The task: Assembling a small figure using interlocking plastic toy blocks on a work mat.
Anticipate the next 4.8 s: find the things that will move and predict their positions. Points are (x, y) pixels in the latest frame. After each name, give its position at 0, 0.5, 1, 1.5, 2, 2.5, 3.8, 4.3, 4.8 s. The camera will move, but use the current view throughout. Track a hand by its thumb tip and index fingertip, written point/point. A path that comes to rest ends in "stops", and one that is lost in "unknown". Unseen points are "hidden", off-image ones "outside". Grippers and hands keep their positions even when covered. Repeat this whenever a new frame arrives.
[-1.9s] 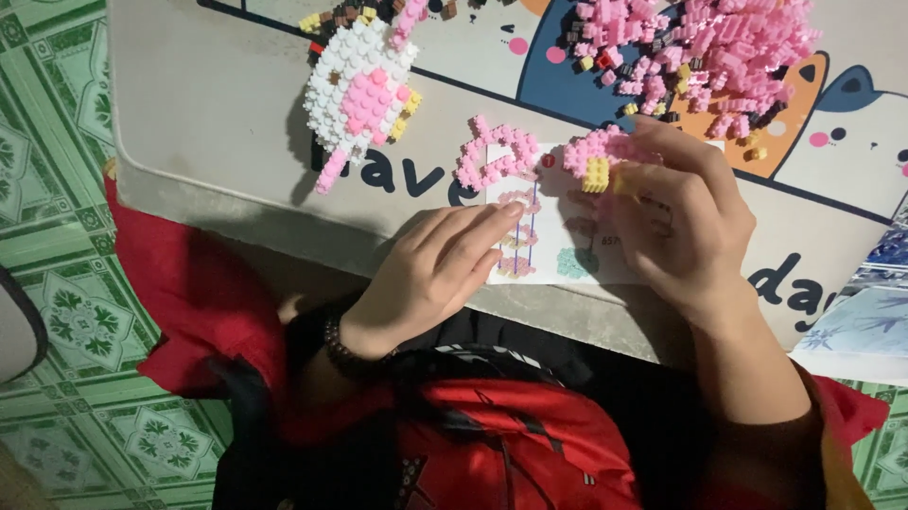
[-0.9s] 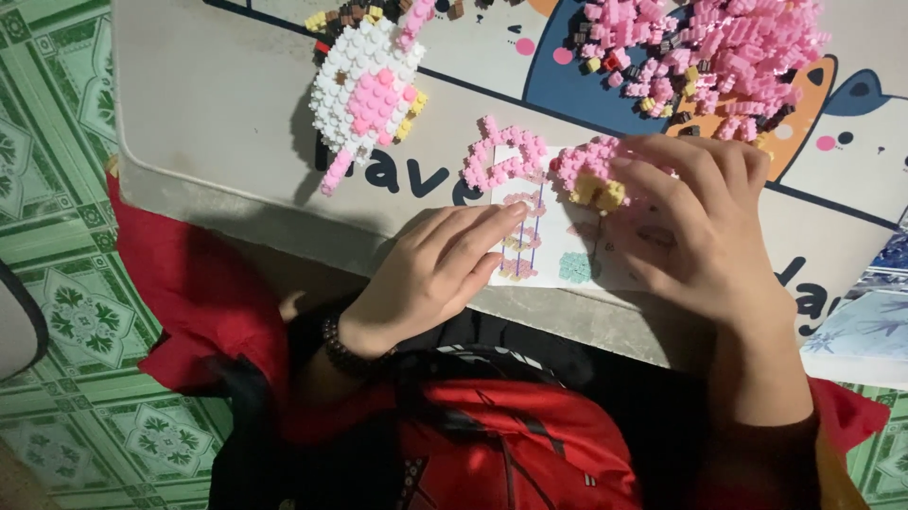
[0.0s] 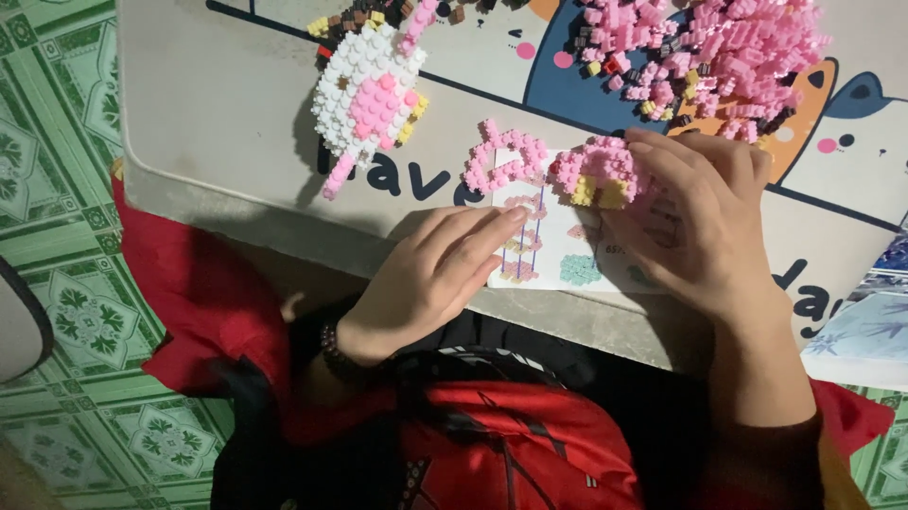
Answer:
pink block assembly with two yellow feet: (600, 170) (601, 174) (601, 176) (596, 177) (586, 179) (578, 180) (575, 178) stops
left hand: (491, 249)/(515, 211) (495, 253)/(513, 234) (489, 254)/(511, 244) (488, 250)/(508, 242) (493, 249)/(513, 240) (483, 248)/(509, 241) (492, 253)/(508, 238) (482, 253)/(500, 240) (487, 251)/(503, 224)
right hand: (604, 210)/(638, 148) (617, 215)/(640, 155) (612, 219)/(637, 157) (601, 217)/(629, 159) (635, 226)/(665, 188) (619, 218)/(634, 191) (589, 228)/(593, 202) (590, 209)/(587, 198) (593, 213)/(614, 194)

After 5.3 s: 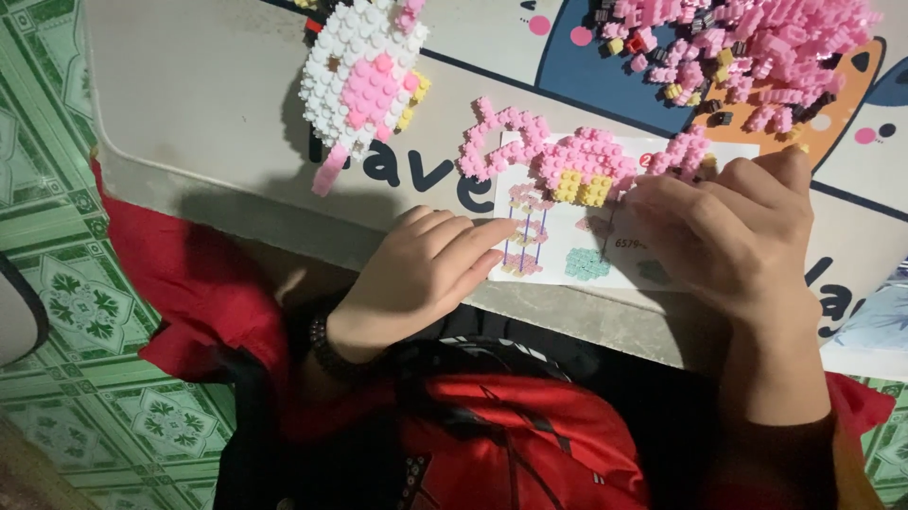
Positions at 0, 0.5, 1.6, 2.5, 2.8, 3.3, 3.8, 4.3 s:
right hand: (638, 190)/(647, 189) (615, 202)/(649, 186) (641, 182)/(645, 171) (631, 187)/(641, 172) (634, 184)/(644, 170) (643, 183)/(651, 159) stops

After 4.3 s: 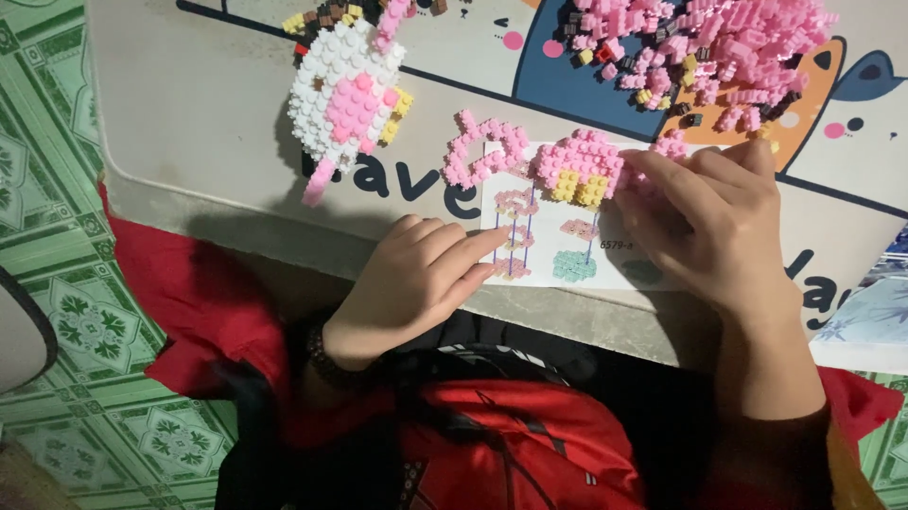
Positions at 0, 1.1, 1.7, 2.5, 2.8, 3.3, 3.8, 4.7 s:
pink block assembly with two yellow feet: (580, 166) (581, 164) (579, 163) (577, 164) (582, 169) (585, 190) (595, 221) (578, 254)
left hand: (492, 265)/(503, 241) (490, 266)/(506, 238) (494, 266)/(508, 239) (492, 268)/(507, 238) (492, 269)/(507, 238) (534, 265)/(543, 213) (589, 246)/(619, 177) (594, 284)/(616, 216)
right hand: (625, 184)/(630, 161) (639, 195)/(644, 179) (622, 187)/(640, 175) (619, 186)/(633, 175) (630, 190)/(638, 182) (635, 219)/(652, 194) (655, 237)/(672, 198) (633, 238)/(631, 205)

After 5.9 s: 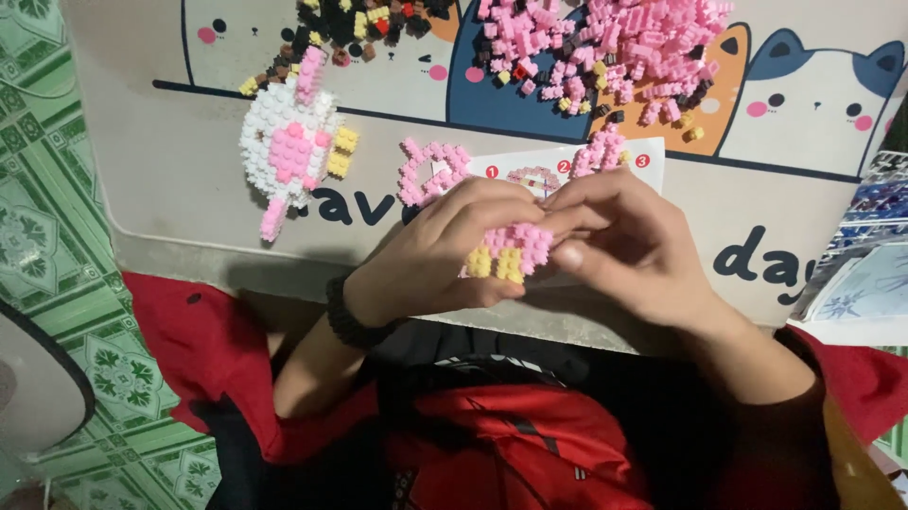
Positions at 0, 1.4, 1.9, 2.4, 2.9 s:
pink block assembly with two yellow feet: (508, 251) (512, 237) (494, 244) (501, 236) (511, 214)
left hand: (518, 295)/(525, 213) (526, 260)/(529, 222) (506, 248)/(504, 234) (502, 234)/(500, 218) (503, 227)/(504, 183)
right hand: (558, 254)/(552, 210) (519, 277)/(543, 200) (498, 274)/(518, 218) (495, 264)/(522, 210) (512, 260)/(536, 203)

